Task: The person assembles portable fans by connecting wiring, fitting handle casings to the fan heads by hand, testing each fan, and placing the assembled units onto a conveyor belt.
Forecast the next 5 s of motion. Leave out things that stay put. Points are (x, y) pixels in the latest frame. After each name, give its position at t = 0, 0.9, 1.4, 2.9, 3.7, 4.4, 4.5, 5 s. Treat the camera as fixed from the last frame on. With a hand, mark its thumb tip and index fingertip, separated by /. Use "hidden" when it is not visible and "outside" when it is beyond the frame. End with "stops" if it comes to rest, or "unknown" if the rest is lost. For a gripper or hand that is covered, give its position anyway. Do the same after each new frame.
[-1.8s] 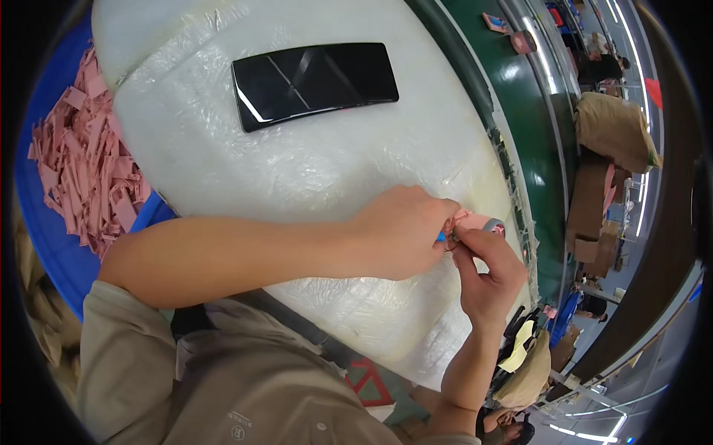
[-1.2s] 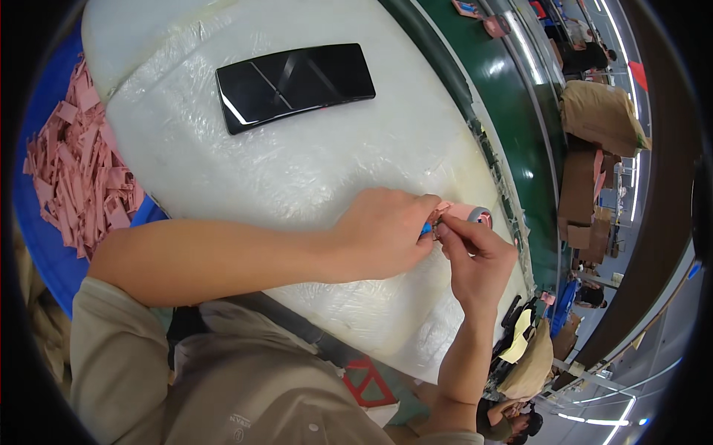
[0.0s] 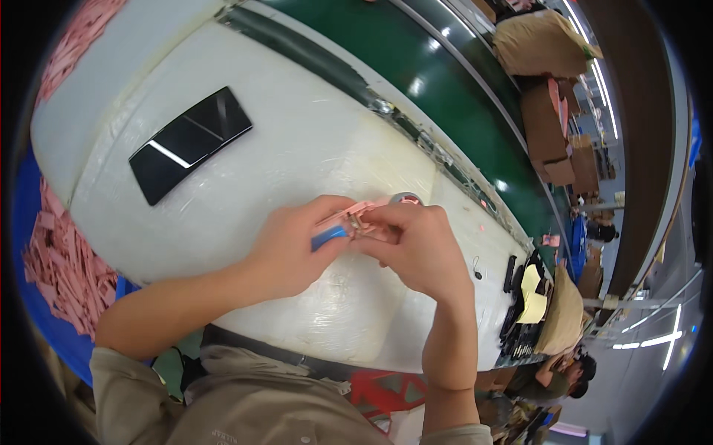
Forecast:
pink portable fan with wired handle: (373, 215) (298, 209) (350, 229) (416, 33) stops
pink portable fan with wired handle: (550, 240) (550, 240) (550, 240) (549, 221) (507, 171) (472, 125) (476, 122) (555, 84)
left hand: (347, 241)/(354, 208) (307, 213)/(306, 210) (343, 222)/(330, 216) (359, 143)/(366, 123) (387, 146)/(380, 129) (399, 143)/(390, 124) (400, 142)/(390, 124) (452, 178)/(461, 105)
right hand: (359, 244)/(363, 217) (355, 253)/(358, 228) (425, 240)/(427, 234) (526, 207)/(530, 211) (478, 151)/(483, 156) (474, 127)/(484, 119) (480, 119)/(492, 107) (493, 133)/(540, 86)

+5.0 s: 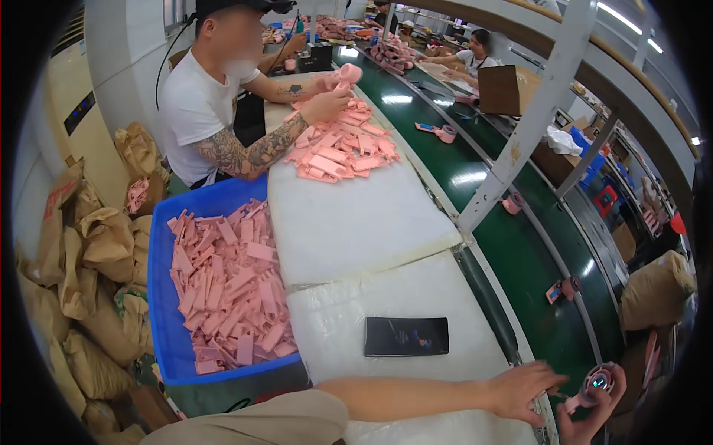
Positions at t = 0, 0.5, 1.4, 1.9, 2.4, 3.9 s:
pink portable fan with wired handle: (590, 388) (513, 433) (494, 420) (490, 423) (487, 419) (488, 417)
left hand: (531, 421)/(561, 377) (468, 441)/(463, 430) (468, 415)/(479, 404) (454, 430)/(484, 408) (465, 420)/(484, 407) (473, 420)/(482, 415)
right hand: (565, 401)/(597, 379) (493, 432)/(531, 428) (485, 430)/(516, 414) (478, 429)/(489, 413) (482, 430)/(486, 422) (482, 421)/(487, 415)

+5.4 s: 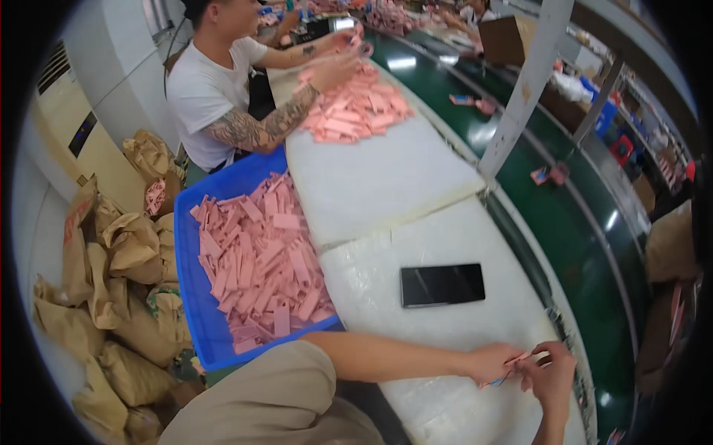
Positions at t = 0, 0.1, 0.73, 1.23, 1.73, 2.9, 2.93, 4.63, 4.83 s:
pink portable fan with wired handle: (521, 363) (519, 359) (523, 364) (533, 371) (532, 367) (527, 371) (527, 369) (576, 235) (576, 235)
left hand: (521, 367)/(522, 370) (515, 365)/(517, 367) (516, 361)/(524, 359) (520, 367)/(500, 363) (497, 365)/(487, 361) (511, 356)/(492, 357) (509, 357)/(491, 359) (560, 319)/(562, 316) (558, 319)/(562, 311)
right hand: (527, 365)/(537, 355) (526, 362)/(539, 349) (511, 370)/(517, 361) (537, 386)/(549, 373) (526, 392)/(532, 388) (509, 388)/(548, 363) (510, 387)/(547, 362) unknown

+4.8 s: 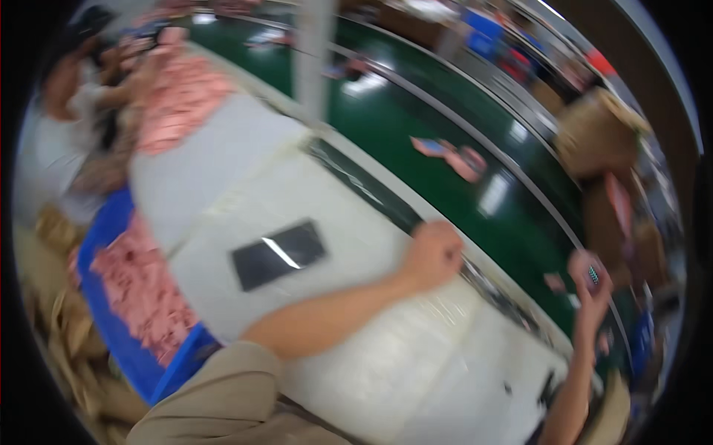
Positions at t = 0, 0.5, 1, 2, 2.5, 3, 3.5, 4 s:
pink portable fan with wired handle: (582, 274) (392, 330) (398, 317) (368, 315) (352, 314) (344, 316) (362, 317) (369, 316)
left hand: (457, 257)/(459, 248) (411, 375)/(426, 345) (367, 346)/(385, 319) (386, 333)/(403, 311) (387, 336)/(404, 317) (391, 338)/(408, 320) (388, 334)/(407, 314) (392, 329)/(403, 314)
right hand: (581, 278)/(599, 266) (493, 282)/(515, 244) (438, 301)/(460, 297) (402, 328)/(402, 317) (409, 332)/(410, 318) (409, 330)/(413, 324) (396, 329)/(400, 321) (398, 326)/(401, 324)

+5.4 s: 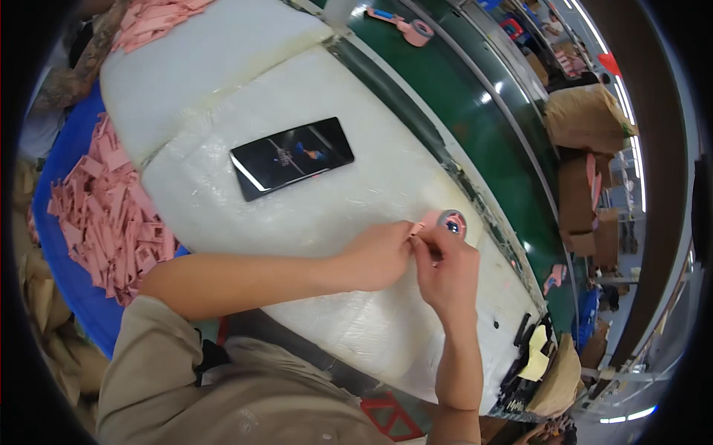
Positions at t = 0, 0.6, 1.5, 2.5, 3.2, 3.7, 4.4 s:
pink portable fan with wired handle: (438, 226) (440, 229) (446, 223) (471, 229) (497, 93) stops
pink portable fan with wired handle: (555, 277) (555, 277) (555, 277) (555, 277) (576, 287) (573, 222) (506, 263)
left hand: (414, 244)/(420, 239) (422, 246)/(416, 232) (395, 219)/(377, 221) (403, 216)/(381, 220) (470, 172)/(474, 157) (499, 191)/(494, 151) (449, 315)/(475, 262)
right hand: (423, 243)/(426, 239) (425, 233)/(432, 237) (461, 241)/(453, 254) (428, 248)/(457, 209) (555, 266)/(567, 265) (574, 219)/(591, 212) (547, 230)/(521, 224)

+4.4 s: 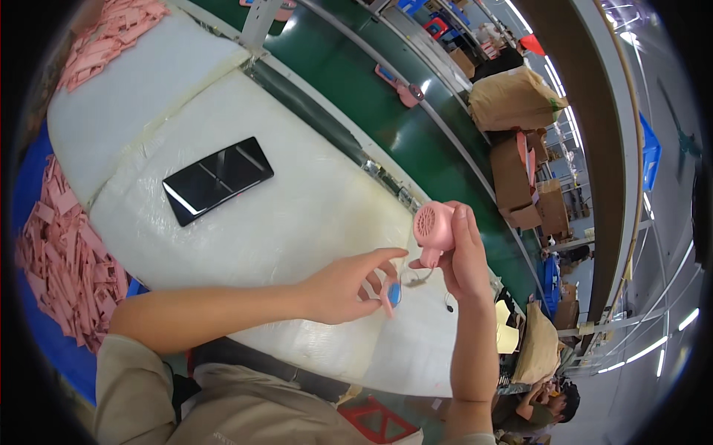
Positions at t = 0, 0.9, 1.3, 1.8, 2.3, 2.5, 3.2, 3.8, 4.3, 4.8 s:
pink portable fan with wired handle: (427, 241) (387, 238) stops
left hand: (385, 303)/(400, 247) (355, 274)/(364, 269) (349, 278)/(356, 269) (353, 273)/(355, 257) (354, 274)/(356, 253) (356, 272)/(354, 262) (355, 271)/(358, 253) (358, 270)/(356, 257) (359, 270)/(360, 252) (362, 273)/(360, 252)
right hand: (465, 203)/(439, 203) (386, 220)/(409, 202) (385, 244)/(370, 223) (374, 252)/(369, 237) (376, 257)/(369, 243) (377, 255)/(369, 243) (365, 253)/(361, 243) (369, 249)/(366, 243) stops

